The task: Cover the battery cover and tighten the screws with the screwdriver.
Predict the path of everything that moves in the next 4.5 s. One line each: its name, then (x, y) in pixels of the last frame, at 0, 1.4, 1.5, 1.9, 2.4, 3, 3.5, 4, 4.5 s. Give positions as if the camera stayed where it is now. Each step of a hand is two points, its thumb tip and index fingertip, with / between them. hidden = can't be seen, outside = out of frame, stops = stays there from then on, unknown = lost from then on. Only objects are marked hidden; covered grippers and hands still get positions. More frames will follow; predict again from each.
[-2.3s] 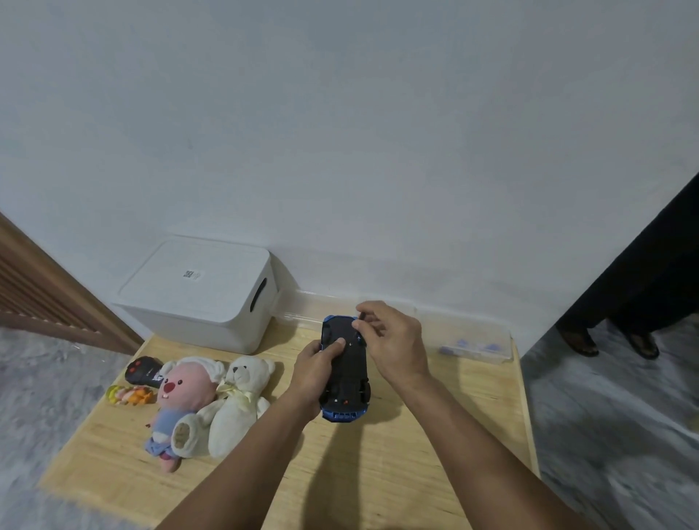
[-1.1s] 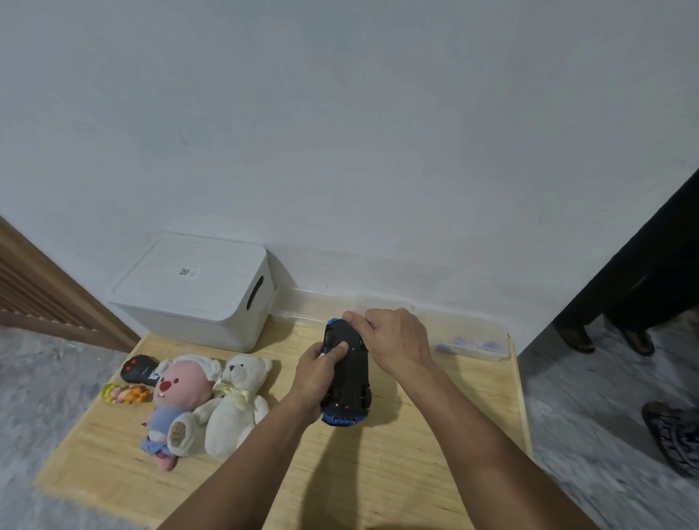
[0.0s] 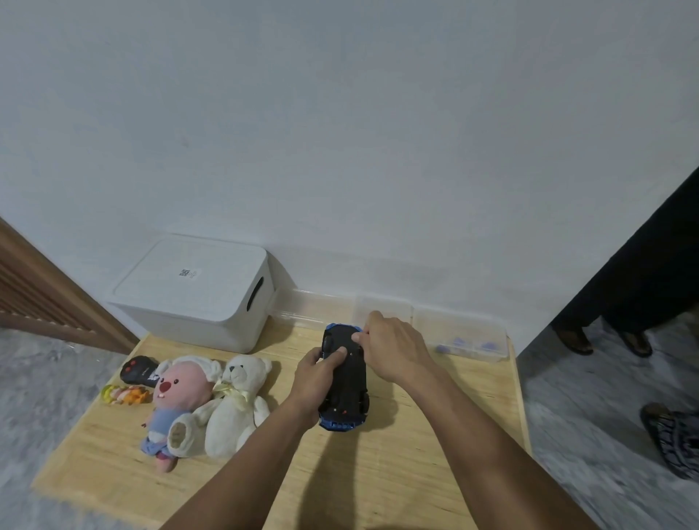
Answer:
blue toy car: (344, 377) (354, 391) (357, 391) (368, 404) stops
small screwdriver: hidden (383, 367) (385, 367) (390, 374) (381, 364) (344, 331) (336, 319) (333, 314) (330, 309)
left hand: (345, 350)/(345, 352) (354, 386)/(353, 363) (357, 383)/(353, 362) (374, 398)/(361, 367) (349, 366)/(339, 366) (291, 288)/(311, 311) (288, 265)/(300, 285) (296, 278)/(304, 305) (315, 311)/(299, 309)
right hand: (356, 329)/(370, 331) (378, 387)/(370, 387) (377, 388)/(372, 385) (393, 384)/(385, 389) (387, 367)/(382, 372) (355, 334)/(346, 334) (352, 317)/(339, 318) (346, 318)/(342, 309) (340, 326)/(331, 318)

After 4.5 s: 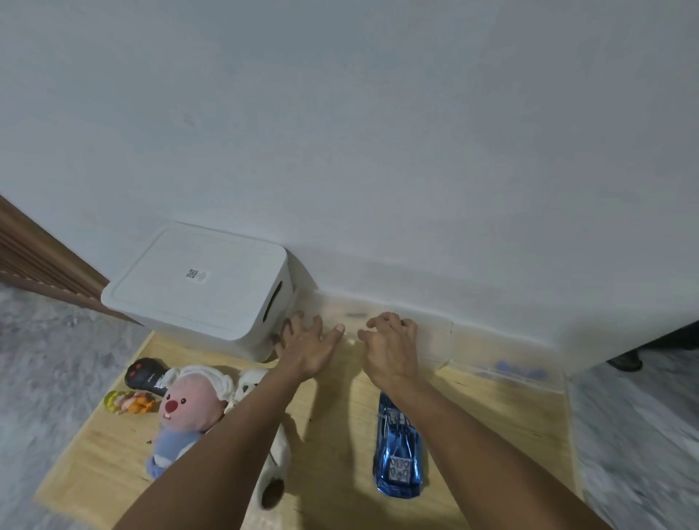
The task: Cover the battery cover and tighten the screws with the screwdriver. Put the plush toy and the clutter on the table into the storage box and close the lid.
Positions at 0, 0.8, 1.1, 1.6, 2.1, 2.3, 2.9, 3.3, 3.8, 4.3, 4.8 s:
white storage box lid: (197, 278) (197, 278) (197, 278) (197, 278) (197, 278) (197, 278) (197, 278) (197, 278) (194, 277) (186, 266) (173, 252)
left hand: (340, 324)/(321, 316) (383, 365)/(395, 320) (385, 368)/(395, 318) (376, 367)/(394, 316) (374, 369)/(391, 313) (365, 364)/(372, 323) (317, 407)/(319, 373) (215, 374)/(217, 357) (140, 312)/(198, 325) (130, 307)/(186, 322) (60, 254)/(66, 269)
right hand: (369, 342)/(357, 330) (415, 369)/(415, 350) (417, 349)/(417, 350) (453, 367)/(475, 343) (459, 381)/(479, 338) (451, 378)/(459, 343) (360, 401)/(366, 376) (259, 371)/(272, 353) (230, 331)/(242, 335) (215, 304)/(241, 300) (193, 280)/(219, 267)

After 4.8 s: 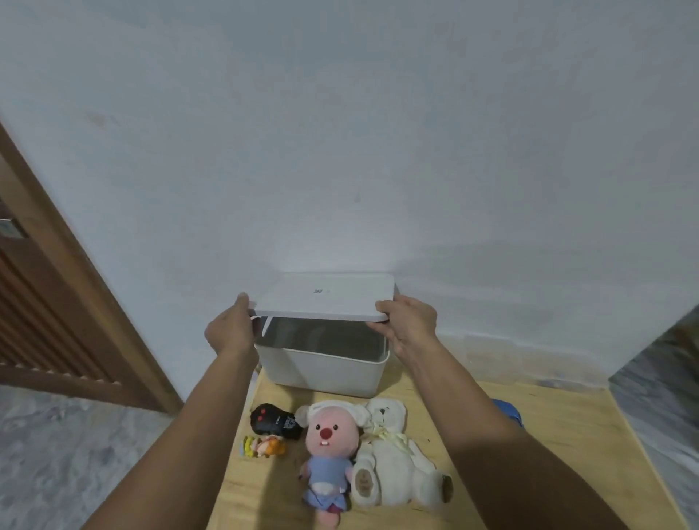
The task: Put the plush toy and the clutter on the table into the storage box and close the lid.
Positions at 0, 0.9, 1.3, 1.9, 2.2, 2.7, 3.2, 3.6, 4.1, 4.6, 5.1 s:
white storage box lid: (324, 295) (509, 367) (658, 488) outside (655, 527) (655, 527) (655, 527) (655, 527) (655, 527) hidden hidden
pink plush toy in blue dress: (330, 454) (330, 454) (330, 454) (330, 454) (330, 454) (330, 454) (330, 470) (329, 454) (304, 347) (302, 317) (311, 341)
white teddy bear: (392, 457) (392, 457) (392, 457) (392, 457) (392, 457) (392, 457) (389, 461) (399, 447) (412, 354) (345, 315) (339, 339)
left hand: (249, 299)/(254, 310) (450, 377)/(436, 371) (590, 492)/(590, 496) outside (576, 504)/(546, 497) (428, 400)/(410, 403) (358, 431)/(340, 427) (354, 443)/(343, 412) (330, 333)/(332, 310) (323, 300)/(302, 281) (315, 322)/(303, 311)
right hand: (373, 308)/(381, 300) (598, 411)/(584, 405) outside outside outside/(695, 499) (480, 389)/(482, 380) (376, 429)/(387, 405) (377, 428)/(388, 397) (386, 330)/(383, 318) (338, 298)/(353, 271) (334, 335)/(350, 313)

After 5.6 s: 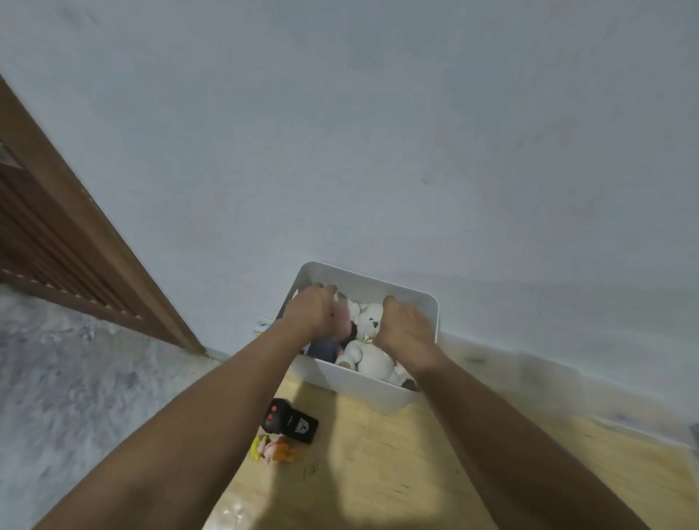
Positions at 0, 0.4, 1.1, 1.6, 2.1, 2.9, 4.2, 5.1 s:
pink plush toy in blue dress: (332, 331) (322, 328) (325, 319) stops
white teddy bear: (371, 349) (377, 333) stops
black remote control: (289, 421) (289, 421) (289, 421) (285, 416) (294, 413) (310, 417) (368, 360) (377, 356)
small yellow and orange doll: (273, 449) (273, 449) (273, 449) (278, 445) (262, 444) (278, 441) (317, 319) (357, 321)
left hand: (346, 311)/(336, 298) (313, 313)/(301, 300) (275, 432)/(250, 414) (265, 455)/(263, 442) (242, 453)/(228, 423) (299, 435)/(256, 411) (342, 338)/(311, 302) (358, 338)/(362, 307)
right hand: (380, 332)/(387, 312) (333, 338)/(332, 335) (304, 417)/(289, 406) (287, 428)/(291, 405) (298, 424)/(305, 399) (321, 437)/(309, 399) (377, 361)/(357, 348) (391, 362)/(380, 339)

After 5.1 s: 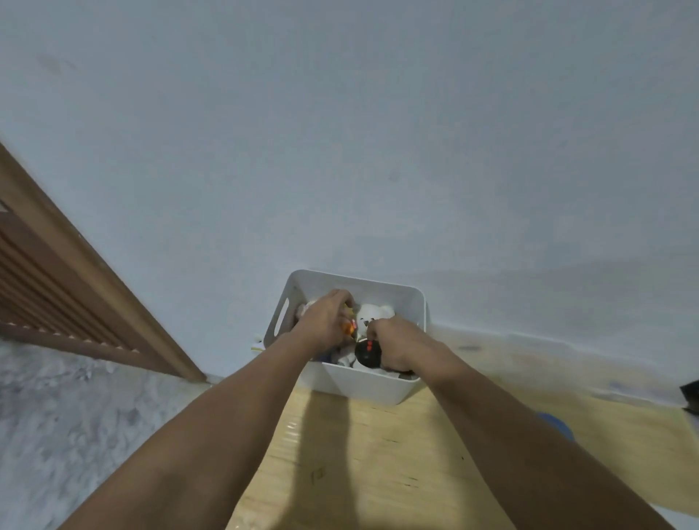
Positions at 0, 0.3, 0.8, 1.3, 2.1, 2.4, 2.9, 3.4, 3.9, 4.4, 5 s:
white storage box lid: (677, 518) (677, 518) (677, 518) (677, 518) outside outside outside (518, 381) (364, 322) (348, 321) (344, 322)
black remote control: (371, 353) (375, 353) (387, 359) (387, 359) (387, 359) (387, 359) (387, 359) hidden hidden hidden hidden
left hand: (351, 338)/(351, 308) (351, 346)/(354, 310) (396, 319)/(392, 292) (591, 420)/(577, 398) outside outside/(650, 498) (671, 472)/(573, 433) (429, 316)/(401, 334) (292, 293)/(292, 303) (279, 295)/(282, 303) (328, 306)/(317, 279)
right hand: (385, 357)/(372, 336) (396, 350)/(379, 331) (452, 334)/(427, 325) (664, 443)/(635, 433) outside outside outside (563, 351)/(608, 378) (447, 320)/(447, 325) (427, 325)/(426, 325) (375, 312)/(396, 289)

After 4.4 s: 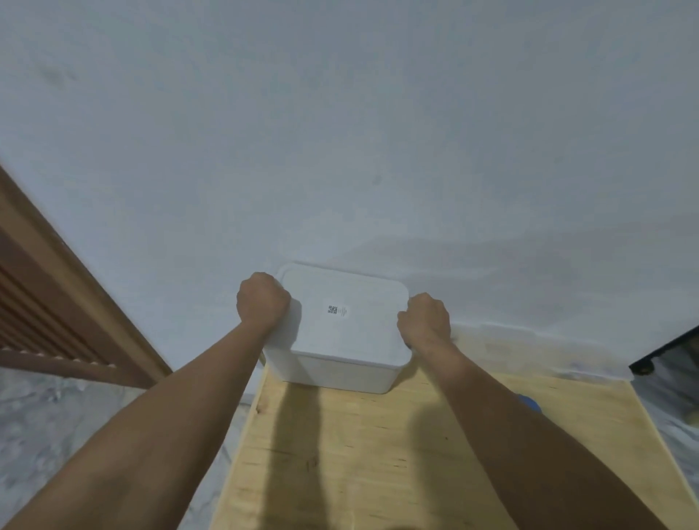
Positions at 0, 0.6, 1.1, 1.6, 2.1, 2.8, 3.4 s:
blue toy car: (530, 405) (530, 405) (530, 405) (530, 405) (530, 405) (530, 405) (523, 429)
left hand: (271, 292)/(275, 300) (318, 301)/(306, 278) (324, 303)/(313, 274) (324, 304)/(314, 275) (324, 305)/(314, 276) (336, 317)/(330, 294) (448, 489)/(426, 421)
right hand: (409, 316)/(409, 316) (362, 306)/(380, 284) (355, 308)/(381, 283) (355, 307)/(381, 283) (356, 314)/(382, 296) (397, 330)/(406, 314) (529, 458)/(537, 423)

